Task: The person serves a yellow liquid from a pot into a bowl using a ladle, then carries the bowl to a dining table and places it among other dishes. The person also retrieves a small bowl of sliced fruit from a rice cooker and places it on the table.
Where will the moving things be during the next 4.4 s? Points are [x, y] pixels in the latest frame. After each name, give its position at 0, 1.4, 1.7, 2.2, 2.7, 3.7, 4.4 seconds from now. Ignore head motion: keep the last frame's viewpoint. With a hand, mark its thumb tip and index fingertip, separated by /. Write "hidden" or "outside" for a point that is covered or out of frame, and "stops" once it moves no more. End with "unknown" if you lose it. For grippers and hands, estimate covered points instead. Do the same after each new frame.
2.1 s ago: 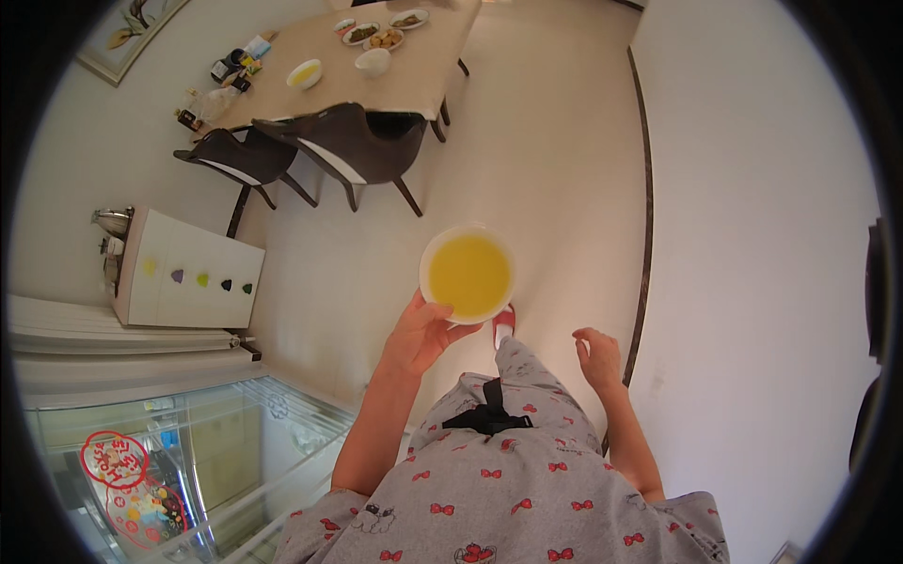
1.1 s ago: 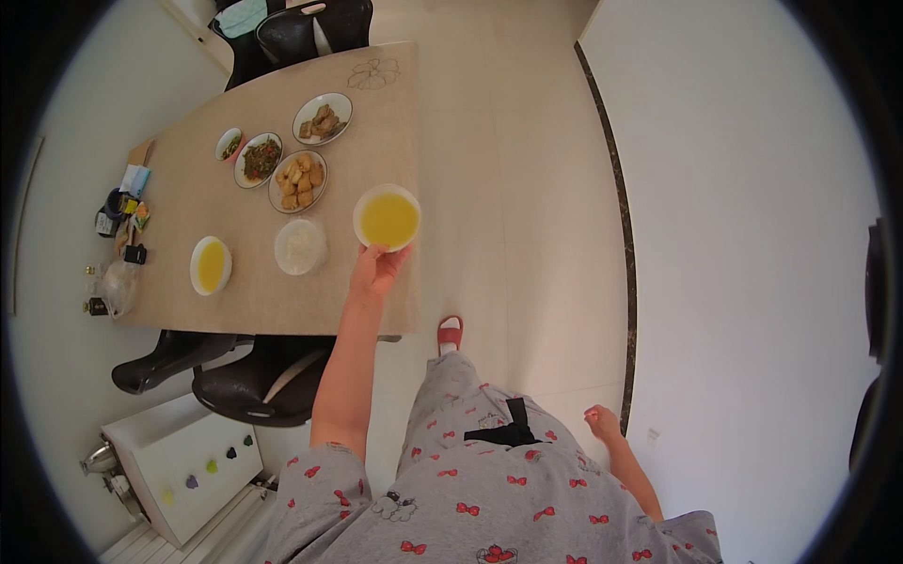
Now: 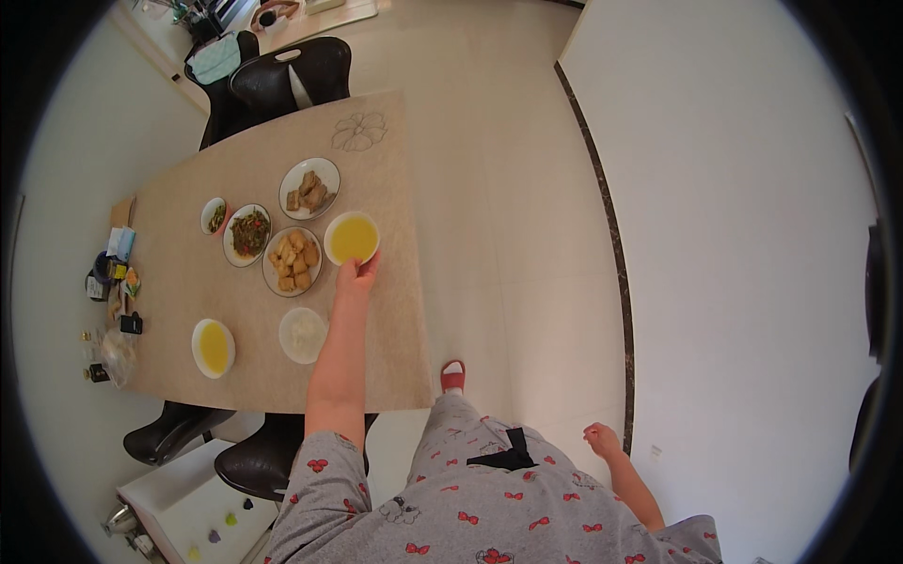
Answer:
left hand: [358, 255]/[356, 248] [635, 468]/[630, 465] [639, 508]/[635, 505] outside outside outside outside
right hand: [587, 433]/[586, 433] outside/[545, 563] outside outside outside outside outside

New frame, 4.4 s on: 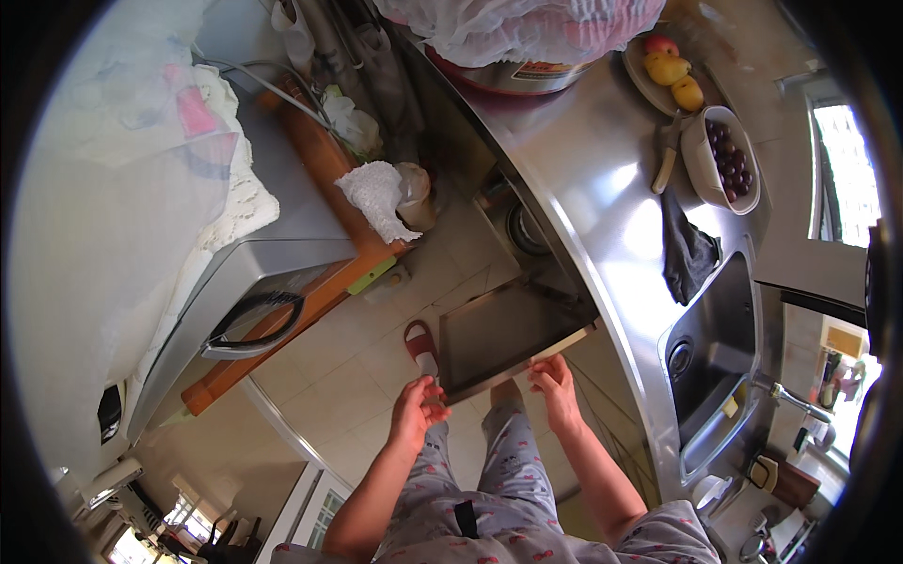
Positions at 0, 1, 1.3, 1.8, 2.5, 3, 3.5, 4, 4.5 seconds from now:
olive cabinet door, left-hinged: [454, 141] [467, 150] [446, 140] [446, 140] [442, 147] [442, 148] [445, 143] [456, 131] [480, 169]
left hand: [418, 378]/[430, 379] [452, 284]/[450, 275] [462, 236]/[462, 218] [462, 211]/[455, 184] [471, 217]/[455, 187] [467, 219]/[449, 190] [477, 221]/[458, 191] [492, 209]/[472, 185] [489, 279]/[500, 265]
right hand: [537, 372]/[537, 364] [474, 191]/[491, 173] [455, 211]/[468, 193] [449, 233]/[453, 212] [477, 207]/[486, 188] [497, 191]/[512, 178] [504, 184]/[524, 173] [480, 240]/[502, 216] [523, 333]/[522, 286]

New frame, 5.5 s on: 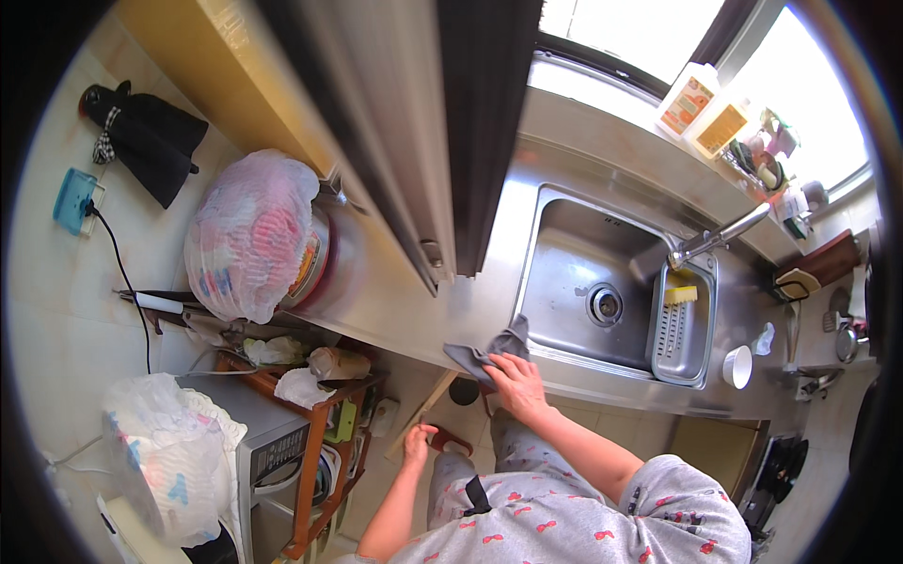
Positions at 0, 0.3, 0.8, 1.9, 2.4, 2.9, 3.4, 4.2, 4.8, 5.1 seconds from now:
metal spoon: hidden hidden [424, 435] outside outside outside outside outside hidden hidden
dark gray cleaning cloth: [488, 354] [556, 371] [469, 317] hidden hidden hidden hidden hidden hidden hidden
olive cabinet door, right-hinged: [423, 409] [401, 375] stops
left hand: [424, 432]/[435, 430] [412, 421]/[421, 418] [430, 431]/[438, 420] outside outside outside outside outside outside outside
right hand: [504, 383]/[492, 367] [561, 383]/[556, 367] [483, 338]/[466, 323] outside outside outside outside outside stops

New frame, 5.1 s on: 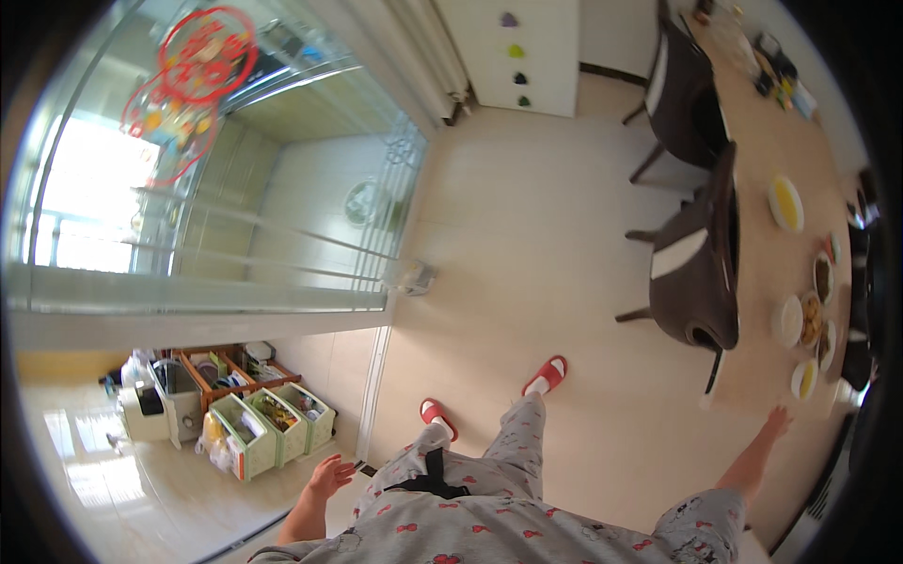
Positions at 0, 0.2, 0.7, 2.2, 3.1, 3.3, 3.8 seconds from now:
left hand: [338, 459]/[341, 454] [349, 479]/[355, 477] [336, 483]/[344, 481] [173, 329]/[175, 326] [137, 296]/[138, 297] [137, 300]/[138, 300] [141, 305]/[140, 305]
right hand: [788, 402]/[789, 407] [714, 427]/[714, 430] [378, 359]/[381, 353] [202, 281]/[203, 279] [171, 287]/[167, 289] [171, 287]/[167, 285] [178, 309]/[177, 315]

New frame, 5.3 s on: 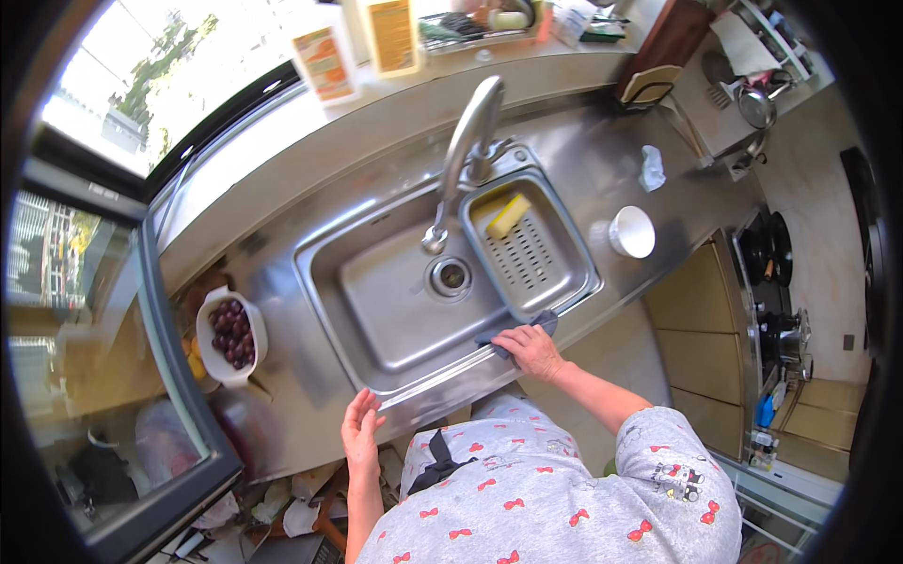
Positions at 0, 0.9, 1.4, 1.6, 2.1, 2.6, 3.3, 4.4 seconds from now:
dark gray cleaning cloth: [516, 333] [551, 144] stops
black air fryer basket with foil liner: outside outside outside outside outside outside outside [547, 372]
round yellow food slice: hidden hidden hidden hidden hidden outside outside [618, 202]
round yellow food slice: hidden hidden hidden hidden hidden outside outside [571, 372]
round yellow food slice: hidden hidden hidden hidden hidden outside outside [535, 393]
left hand: [373, 409]/[366, 390] [404, 453]/[395, 447] outside outside outside outside outside [573, 453]/[560, 434]
right hand: [518, 354]/[500, 341] [491, 216]/[486, 200] [360, 552]/[353, 554] outside outside outside outside [637, 217]/[634, 199]

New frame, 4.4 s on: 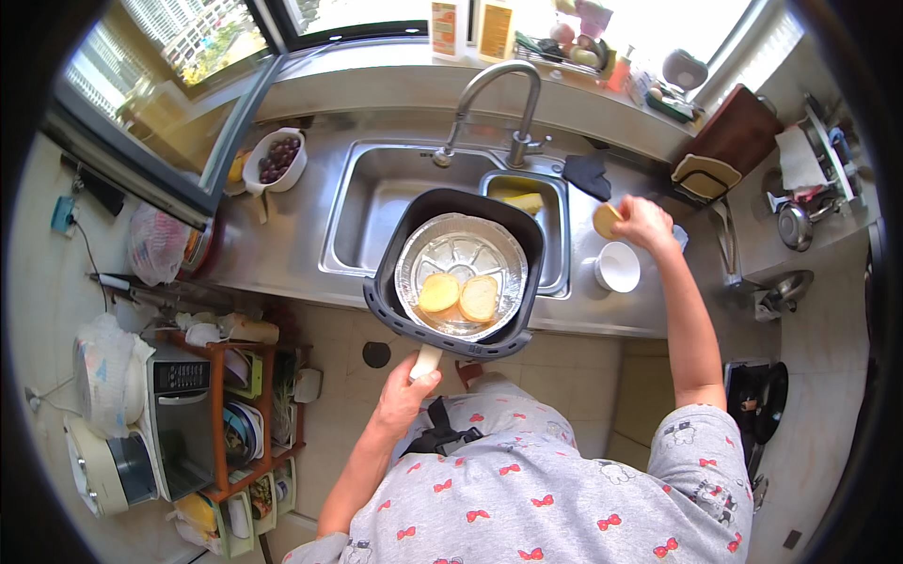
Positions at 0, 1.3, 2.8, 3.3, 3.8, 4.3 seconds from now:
black air fryer basket with foil liner: [457, 275] [526, 270] [524, 268] [519, 265] [544, 269] [511, 272]
round yellow food slice: [608, 220] [625, 269] [625, 269] hidden hidden hidden
round yellow food slice: [480, 298] [535, 299] [624, 238] [612, 265] [627, 261] [627, 261]
round yellow food slice: [439, 292] [511, 279] [511, 266] [502, 267] [516, 271] [618, 233]
left hand: [436, 374]/[440, 360] [506, 355]/[499, 352] [505, 341]/[501, 338] [500, 344]/[495, 341] [523, 347]/[515, 341] [487, 350]/[484, 346]
right hand: [616, 230]/[621, 219] [548, 303]/[546, 278] [627, 249]/[643, 243] [616, 263]/[633, 256] [525, 295]/[522, 250] [612, 253]/[626, 221]

